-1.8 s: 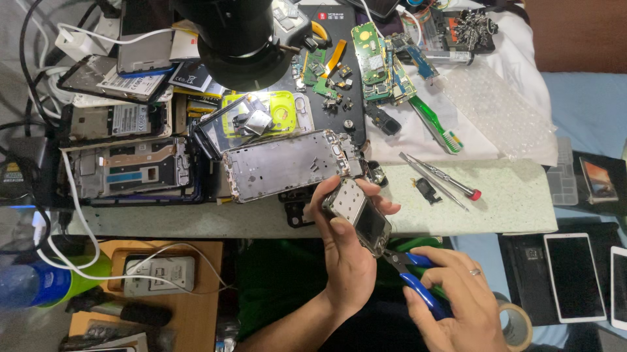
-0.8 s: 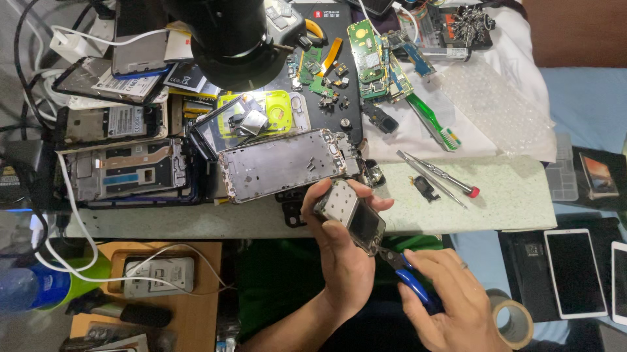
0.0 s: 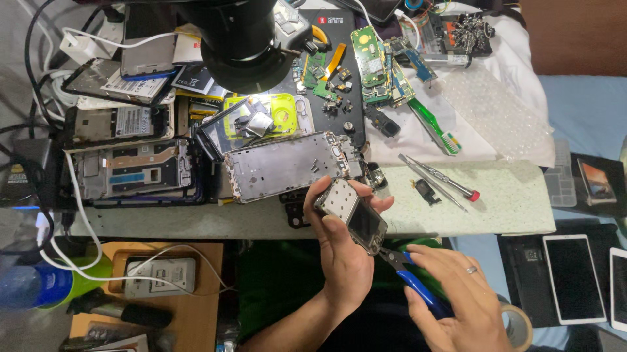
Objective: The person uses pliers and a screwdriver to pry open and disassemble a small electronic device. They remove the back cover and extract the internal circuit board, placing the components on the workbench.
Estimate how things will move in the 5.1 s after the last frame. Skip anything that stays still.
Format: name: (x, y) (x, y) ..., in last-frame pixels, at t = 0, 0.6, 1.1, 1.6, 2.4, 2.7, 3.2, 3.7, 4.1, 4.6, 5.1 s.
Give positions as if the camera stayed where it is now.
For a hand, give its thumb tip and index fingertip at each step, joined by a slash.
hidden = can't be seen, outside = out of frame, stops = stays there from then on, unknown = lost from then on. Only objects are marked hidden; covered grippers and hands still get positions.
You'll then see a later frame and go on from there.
small phone with exposed white keypad: (352, 215) (354, 215) (373, 210) (398, 206) (423, 232) (410, 248) (381, 226) (400, 226) (401, 261) (390, 247) (376, 223)
blue-handled cutting pliers: (411, 279) (409, 280) (417, 280) (428, 275) (448, 273) (447, 263) (448, 257) (441, 296) (429, 276) (436, 242) (446, 262)
left hand: (326, 221)/(331, 179) (329, 219)/(333, 180) (336, 192)/(361, 163) (377, 176)/(398, 159) (392, 240)/(434, 195) (436, 283)/(414, 213) (383, 264)/(364, 190) (387, 198)/(403, 177) (372, 196)/(436, 199) (363, 250)/(369, 187) (371, 235)/(376, 179)
right hand: (412, 292)/(417, 253) (403, 286)/(414, 262) (411, 285)/(423, 261) (427, 285)/(437, 258) (438, 279)/(452, 252) (436, 263)/(452, 242) (437, 262)/(450, 238) (433, 304)/(443, 275) (421, 285)/(432, 255) (427, 251)/(442, 229) (439, 274)/(453, 247)

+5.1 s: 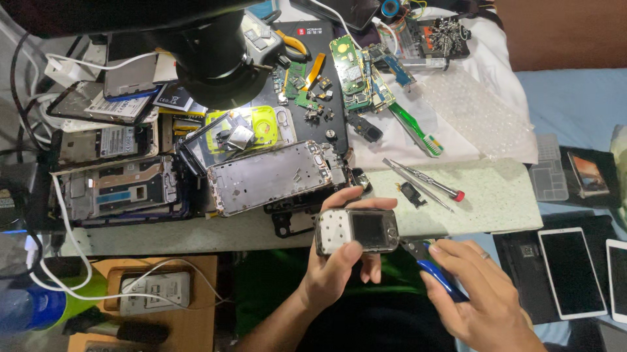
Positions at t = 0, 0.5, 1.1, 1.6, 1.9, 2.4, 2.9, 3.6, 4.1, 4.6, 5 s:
small phone with exposed white keypad: (358, 231) (386, 224) (392, 254) (374, 247) (369, 240) (384, 224) (398, 277) (376, 242) (374, 243) (373, 242) (381, 226)
blue-handled cutting pliers: (432, 266) (430, 291) (424, 265) (433, 248) (441, 261) (444, 288) (428, 269) (437, 246) (448, 255) (448, 260) (450, 278)
left hand: (350, 243)/(358, 186) (358, 190)/(386, 166) (355, 217)/(418, 205) (335, 270)/(374, 191) (357, 278)/(361, 188) (364, 203)/(367, 166) (362, 206)/(411, 183) (362, 251)/(384, 206) (338, 205)/(391, 211) (342, 226)/(376, 210) (362, 212)/(360, 178)
right hand: (426, 278)/(437, 250) (428, 303)/(436, 274) (413, 268)/(426, 245) (426, 255)/(436, 235) (434, 272)/(445, 248) (440, 303)/(442, 274) (420, 275)/(429, 248) (431, 253)/(441, 235) (441, 266)/(451, 244) (443, 271)/(448, 246) (452, 293)/(450, 268)

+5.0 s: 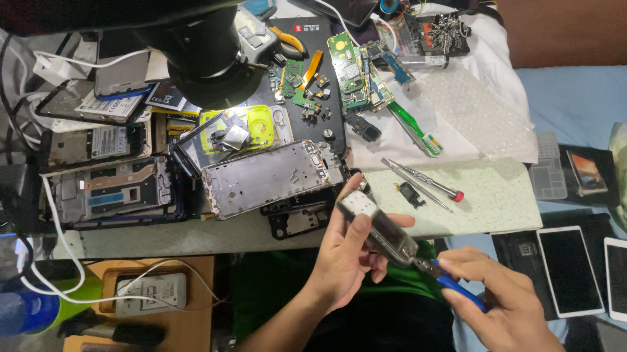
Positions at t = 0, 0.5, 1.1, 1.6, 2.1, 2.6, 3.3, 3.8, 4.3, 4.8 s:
small phone with exposed white keypad: (378, 228) (384, 220) (394, 233) (400, 272) (368, 266) (362, 274) (362, 271) (348, 261) (334, 254) (345, 261)
blue-handled cutting pliers: (448, 280) (446, 283) (444, 297) (430, 286) (407, 256) (424, 257) (411, 231) (332, 181) (326, 178) (385, 232)
left hand: (359, 214)/(357, 178) (364, 214)/(361, 165) (387, 197)/(400, 185) (396, 225)/(429, 252) (343, 235)/(379, 214) (349, 229)/(387, 231) (349, 232)/(381, 227) (328, 228)/(360, 217) (314, 224)/(343, 203) (317, 226)/(358, 207)
right hand: (449, 294)/(448, 269) (442, 299)/(442, 265) (437, 303)/(445, 275) (423, 296)/(432, 268) (401, 261)/(410, 239) (423, 269)/(424, 239) (408, 242)/(412, 214) (330, 191)/(325, 164) (330, 195)/(306, 156) (387, 249)/(381, 206)

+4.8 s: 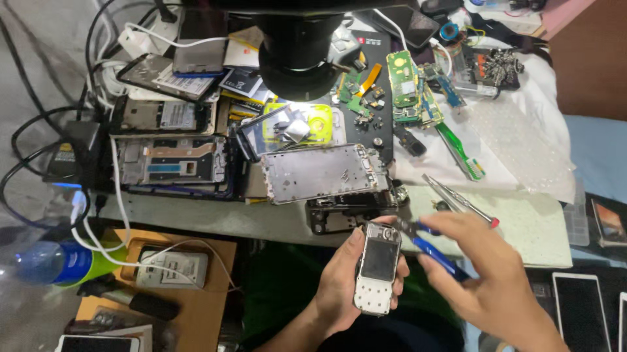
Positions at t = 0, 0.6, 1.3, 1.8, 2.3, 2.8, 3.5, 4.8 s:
small phone with exposed white keypad: (378, 268) (396, 283) (402, 282) (403, 282) (402, 282) (401, 281) (401, 284) (411, 247)
blue-handled cutting pliers: (428, 244) (432, 278) (423, 282) (425, 283) (423, 280) (423, 278) (422, 279) (451, 318)
left hand: (356, 230)/(394, 218) (384, 253)/(413, 238) (391, 255)/(414, 234) (396, 259)/(417, 236) (393, 256)/(415, 235) (392, 256)/(414, 236) (391, 256)/(414, 240) (396, 234)/(401, 188)
right hand: (427, 261)/(428, 218) (430, 290)/(439, 254) (416, 290)/(433, 262) (415, 288)/(434, 260) (415, 287)/(431, 262) (416, 285)/(431, 258) (416, 286)/(430, 257) (449, 324)/(454, 294)

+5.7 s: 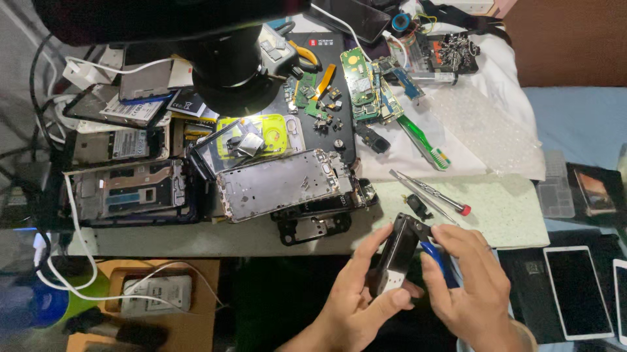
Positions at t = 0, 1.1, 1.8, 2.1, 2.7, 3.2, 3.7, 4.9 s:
small phone with exposed white keypad: (397, 256) (388, 260) (358, 258) (368, 226) (386, 240) (365, 250) (357, 232) (378, 243)
blue-handled cutting pliers: (432, 252) (411, 308) (424, 265) (430, 293) (410, 283) (406, 244) (423, 242) (408, 240)
left hand: (405, 292)/(392, 230) (382, 213)/(426, 226) (387, 292)/(370, 219) (358, 250)/(360, 186) (338, 234)/(399, 205) (374, 278)/(358, 218) (341, 258)/(336, 207) (357, 221)/(384, 201)
right hand: (426, 254)/(439, 231) (407, 311)/(408, 278) (417, 269)/(426, 244) (423, 301)/(430, 269) (408, 294)/(411, 262) (400, 249)/(409, 226) (418, 249)/(426, 223) (404, 245)/(413, 218)

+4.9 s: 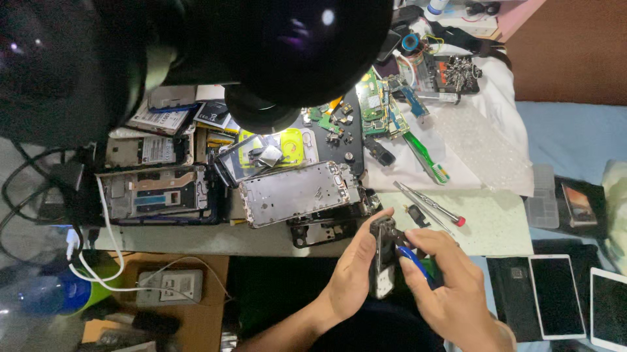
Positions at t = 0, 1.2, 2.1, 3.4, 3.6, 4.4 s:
small phone with exposed white keypad: (383, 257) (373, 265) (380, 289) (371, 275) stops
blue-handled cutting pliers: (411, 256) (419, 265) (426, 270) (403, 271) (402, 272) (413, 263)
left hand: (365, 237)/(389, 217) (379, 262)/(391, 239) (374, 254)/(396, 243) (378, 258)/(381, 235) (379, 258)/(382, 236) (376, 287)/(368, 225)
right hand: (407, 260)/(417, 237) (420, 278)/(419, 245) (420, 279)/(422, 250) (402, 279)/(406, 249) (396, 277)/(403, 249) (407, 268)/(415, 244)

